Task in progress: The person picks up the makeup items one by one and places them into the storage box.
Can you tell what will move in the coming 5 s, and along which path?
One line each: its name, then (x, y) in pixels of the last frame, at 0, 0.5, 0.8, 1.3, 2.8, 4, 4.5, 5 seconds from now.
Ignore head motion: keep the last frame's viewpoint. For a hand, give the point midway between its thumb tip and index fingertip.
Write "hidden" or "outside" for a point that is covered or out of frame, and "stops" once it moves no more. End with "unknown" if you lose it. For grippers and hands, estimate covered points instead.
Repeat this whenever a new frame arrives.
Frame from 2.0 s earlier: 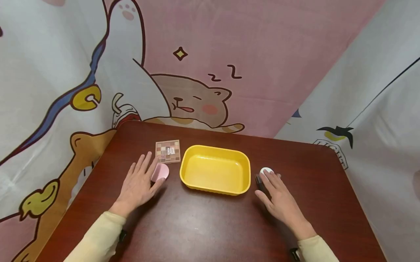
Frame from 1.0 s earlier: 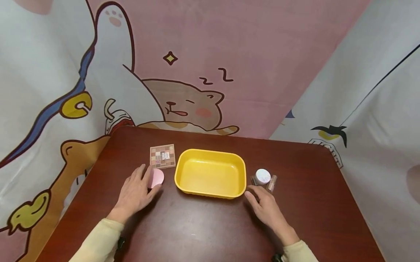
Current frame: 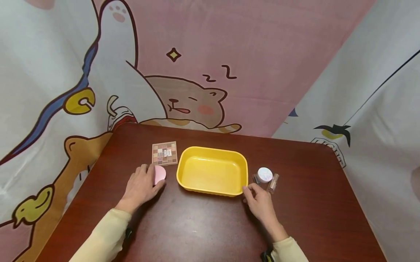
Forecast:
round pink compact: (157, 175) (157, 175) (157, 174) (157, 174) (158, 173) (165, 171) (173, 169) (178, 168)
left hand: (162, 174) (162, 176) (162, 177) (162, 177) (163, 173) (171, 170) (179, 168) (185, 167)

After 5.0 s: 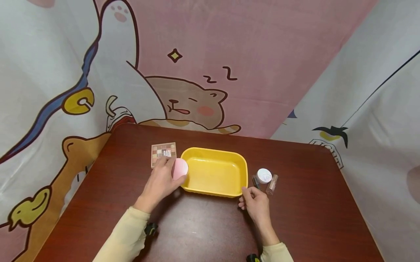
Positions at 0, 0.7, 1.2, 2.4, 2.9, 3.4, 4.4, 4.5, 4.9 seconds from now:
round pink compact: (178, 169) (184, 169) (187, 169) (193, 169) (195, 169) stops
left hand: (185, 167) (191, 169) (194, 169) (200, 171) (202, 171) stops

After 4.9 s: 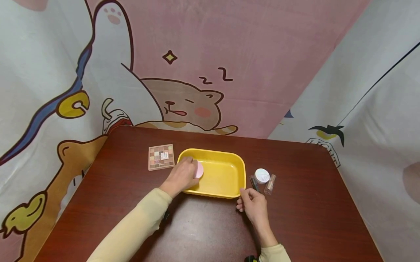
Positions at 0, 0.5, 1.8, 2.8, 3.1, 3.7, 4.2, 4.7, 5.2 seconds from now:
left hand: (201, 175) (199, 177) (198, 173) (196, 162) (190, 155) (177, 150) (175, 152) (176, 154) (174, 156)

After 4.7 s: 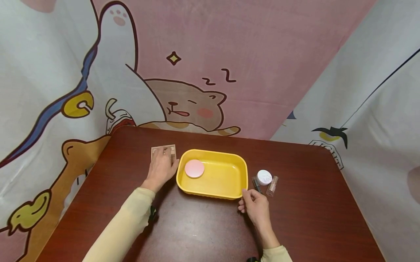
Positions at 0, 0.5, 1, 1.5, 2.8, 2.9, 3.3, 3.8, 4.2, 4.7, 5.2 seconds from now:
left hand: (178, 155) (176, 156) (174, 158) (171, 158) (170, 161) (168, 160) (166, 157) (164, 155) (164, 154) (165, 153) (169, 153)

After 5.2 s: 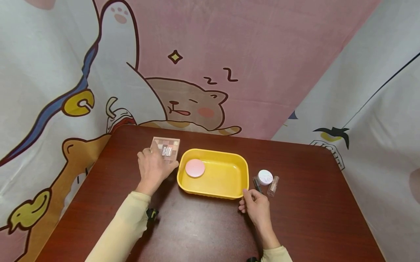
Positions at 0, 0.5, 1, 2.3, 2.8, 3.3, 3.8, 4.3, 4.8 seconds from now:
square eyeshadow palette: (165, 150) (169, 150) (176, 153) (192, 161) (199, 165) (205, 167) (208, 170) (212, 172) (215, 174)
left hand: (169, 152) (174, 152) (182, 155) (196, 162) (202, 167) (208, 168) (212, 172) (216, 174) (218, 175)

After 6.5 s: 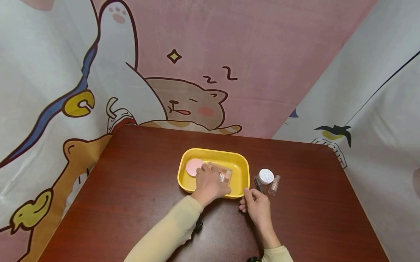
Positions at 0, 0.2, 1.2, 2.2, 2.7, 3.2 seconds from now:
left hand: (223, 180) (224, 179) (227, 178) (226, 175) (231, 173) (233, 171)

